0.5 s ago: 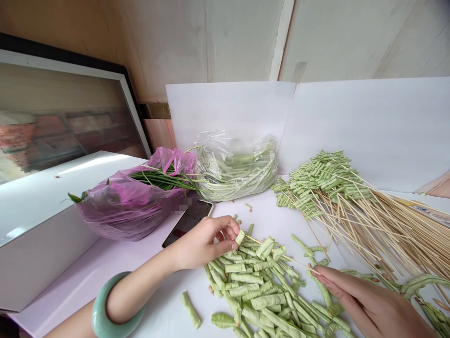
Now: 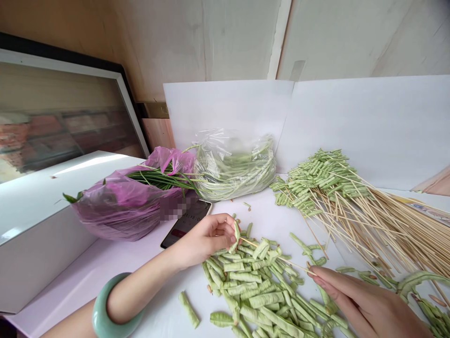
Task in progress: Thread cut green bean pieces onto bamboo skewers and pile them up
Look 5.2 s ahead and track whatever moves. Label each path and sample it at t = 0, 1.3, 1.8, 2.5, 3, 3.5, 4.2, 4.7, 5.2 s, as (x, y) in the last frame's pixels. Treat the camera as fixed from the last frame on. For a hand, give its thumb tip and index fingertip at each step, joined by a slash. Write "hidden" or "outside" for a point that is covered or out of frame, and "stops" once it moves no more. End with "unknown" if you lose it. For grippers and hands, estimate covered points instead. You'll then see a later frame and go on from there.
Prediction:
bamboo skewer with green bean pieces: (288, 262) hidden hidden (300, 251) (292, 256) (289, 260) (288, 264) (286, 269) (286, 272)
cut green bean piece: (236, 235) (239, 241) (246, 254) (266, 230) (260, 236) (256, 242) (254, 245) (252, 249) (251, 252)
cut green bean piece: hidden hidden hidden hidden hidden (238, 236) (238, 237) (241, 244) (242, 249)
left hand: (244, 241)/(237, 240) (237, 241)/(240, 250) (248, 258)/(252, 265) (231, 230)/(239, 229) (231, 246)/(240, 255) (248, 237)/(246, 237) (246, 243)/(242, 239) (249, 254)/(244, 245) (251, 258)/(245, 250)

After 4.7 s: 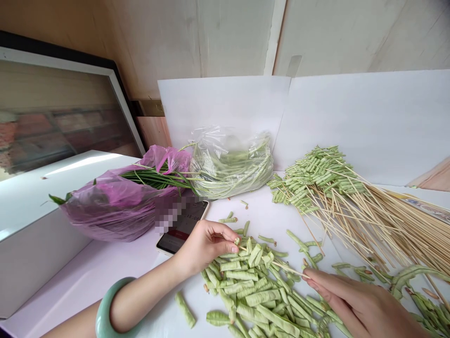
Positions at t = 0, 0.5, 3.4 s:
left hand: (246, 253)/(240, 244) (247, 256)/(241, 248) (245, 244)/(242, 241)
right hand: (329, 284)/(304, 278) (324, 283)/(302, 282) (312, 283)/(292, 276)

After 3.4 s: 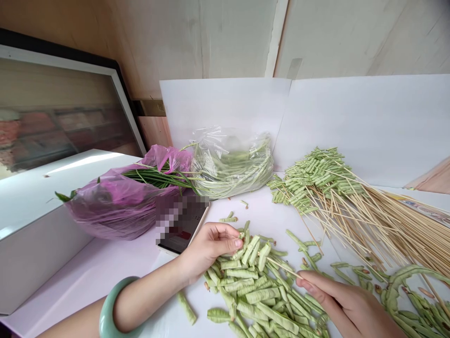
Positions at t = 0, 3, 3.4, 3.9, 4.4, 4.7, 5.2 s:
bamboo skewer with green bean pieces: (280, 266) (285, 264) (305, 242) (295, 249) (289, 256) (287, 259) (285, 264)
left hand: (246, 242)/(243, 240) (246, 240)/(243, 263) (235, 249)/(243, 252) (238, 234)/(236, 234) (242, 234)/(240, 228) (243, 238)/(239, 231) (247, 246)/(236, 246)
right hand: (311, 281)/(291, 275) (320, 284)/(302, 282) (334, 271)/(320, 261) (326, 273)/(311, 263) (326, 278)/(309, 271) (324, 279)/(308, 273) (321, 283)/(304, 276)

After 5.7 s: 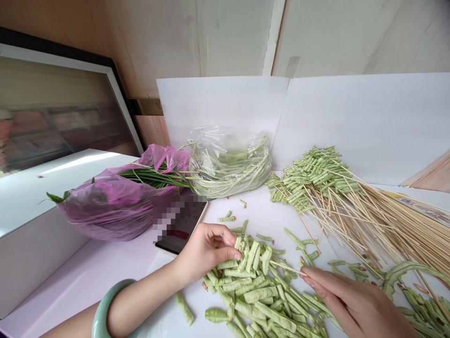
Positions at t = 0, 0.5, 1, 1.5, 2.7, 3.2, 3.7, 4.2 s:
bamboo skewer with green bean pieces: (283, 266) (282, 266) (283, 250) (340, 187) hidden hidden hidden hidden
cut green bean piece: (237, 244) (235, 240) (224, 223) (286, 143) hidden hidden hidden hidden
left hand: (250, 258)/(235, 252) (254, 257)/(253, 261) (242, 233)/(239, 242) (229, 214)/(229, 208) (236, 222)/(231, 220) stops
right hand: (320, 280)/(300, 277) (311, 280)/(296, 284) (317, 266)/(302, 252) (397, 229)/(376, 231) outside (429, 258)/(438, 261) (411, 250)/(421, 252) (411, 251)/(422, 253)

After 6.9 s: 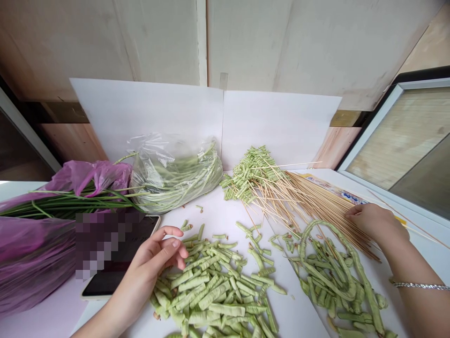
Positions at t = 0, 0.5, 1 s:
right hand: (345, 209)/(350, 211) (337, 216)/(340, 216) (338, 214)/(341, 215)

